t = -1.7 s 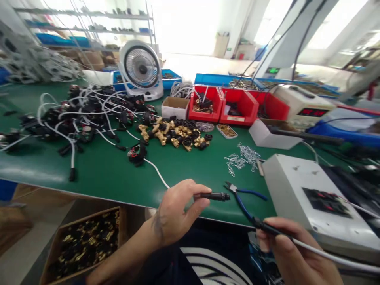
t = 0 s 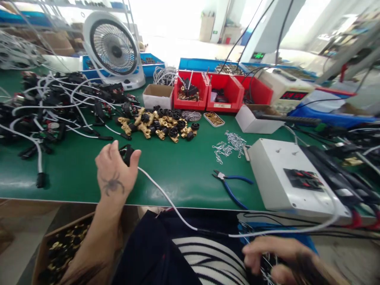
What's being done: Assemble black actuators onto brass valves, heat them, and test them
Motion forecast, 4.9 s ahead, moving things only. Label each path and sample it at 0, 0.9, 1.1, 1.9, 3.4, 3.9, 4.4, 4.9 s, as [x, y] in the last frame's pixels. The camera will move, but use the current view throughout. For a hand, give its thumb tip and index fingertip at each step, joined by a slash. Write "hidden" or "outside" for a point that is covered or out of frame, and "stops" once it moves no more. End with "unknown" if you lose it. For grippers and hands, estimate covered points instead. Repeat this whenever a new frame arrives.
black actuator with white lead: [125, 156] [220, 201] [220, 203] [210, 192] [199, 190] [197, 182] [199, 187] [200, 175]
brass valve with black collar: hidden hidden hidden hidden [216, 192] [224, 197] [218, 208] [236, 202]
left hand: [141, 150]/[121, 140] [226, 227]/[216, 177] [226, 233]/[216, 177] [207, 192]/[211, 174] [225, 202]/[222, 184] [228, 207]/[230, 182] [199, 170]/[208, 189] [205, 181]/[198, 164]
right hand: [277, 272]/[250, 259] [289, 140]/[279, 151] [288, 141]/[280, 151] [207, 204]/[209, 173] [219, 205]/[217, 178] [215, 213]/[227, 191] [214, 218]/[222, 196] [246, 211]/[233, 189]

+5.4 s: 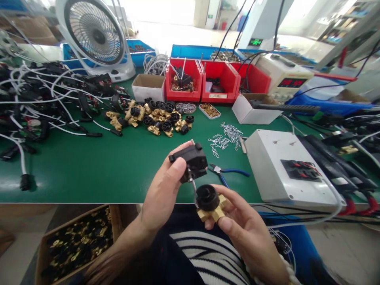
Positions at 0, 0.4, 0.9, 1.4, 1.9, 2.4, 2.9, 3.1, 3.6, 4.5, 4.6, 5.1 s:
black actuator with white lead: [190, 162] [203, 172] [213, 165] [227, 179] [203, 168] [195, 168] [196, 168] [197, 169] [196, 169] [204, 175] [205, 175] [207, 178]
brass valve with black collar: [211, 204] [212, 206] [219, 195] [238, 217] [212, 189] [203, 185] [204, 186] [203, 185] [203, 185] [211, 196] [212, 196] [215, 201]
small metal retaining clip: hidden hidden hidden hidden hidden [209, 152] [209, 152] [209, 152] [209, 151] [213, 183] [214, 181] [209, 183]
left hand: [180, 158]/[190, 145] [199, 177]/[197, 144] [220, 205]/[200, 152] [236, 223]/[215, 166] [213, 195]/[198, 162] [204, 190]/[191, 160] [205, 191]/[191, 160] [204, 191]/[191, 160] [204, 191]/[190, 160] [213, 200]/[199, 163] [213, 202]/[199, 163] [216, 206]/[203, 165]
right hand: [221, 215]/[210, 187] [220, 208]/[206, 189] [226, 194]/[218, 178] [271, 172]/[227, 154] [236, 146]/[232, 143] [215, 154]/[218, 155] [222, 164]/[224, 165] [222, 159]/[221, 161] [210, 154]/[210, 152] [219, 175]/[216, 182] [222, 172]/[217, 179] [217, 181]/[218, 185]

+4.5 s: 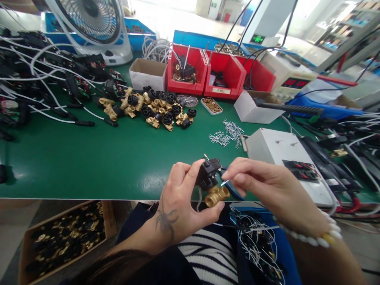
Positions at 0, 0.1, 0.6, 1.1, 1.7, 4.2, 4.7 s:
brass valve with black collar: [216, 195] [216, 195] [220, 201] [214, 196] [212, 186] stops
small metal retaining clip: [224, 183] [225, 181] [218, 182] [211, 183] [209, 174] hidden [210, 177]
dark gray mallet: [279, 106] [279, 106] [279, 106] [279, 106] [277, 105] hidden [351, 137]
left hand: [216, 199]/[204, 160] [217, 201]/[204, 160] [220, 206]/[208, 163] [214, 198]/[206, 163] [210, 190]/[202, 157] [214, 193]/[207, 159] [215, 191]/[207, 159]
right hand: [228, 174]/[224, 181] [232, 171]/[225, 178] [224, 180]/[225, 184] [216, 182]/[213, 186] [283, 112]/[291, 112] unknown

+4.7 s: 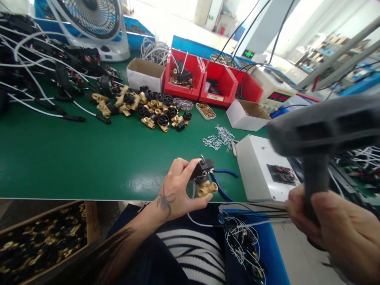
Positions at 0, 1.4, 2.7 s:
dark gray mallet: [321, 146] [205, 157] [262, 174]
left hand: [207, 192]/[201, 161] [206, 193]/[197, 176] [208, 192]/[201, 180]
right hand: [286, 192]/[281, 217] [210, 193]/[201, 173] [270, 204]/[269, 218]

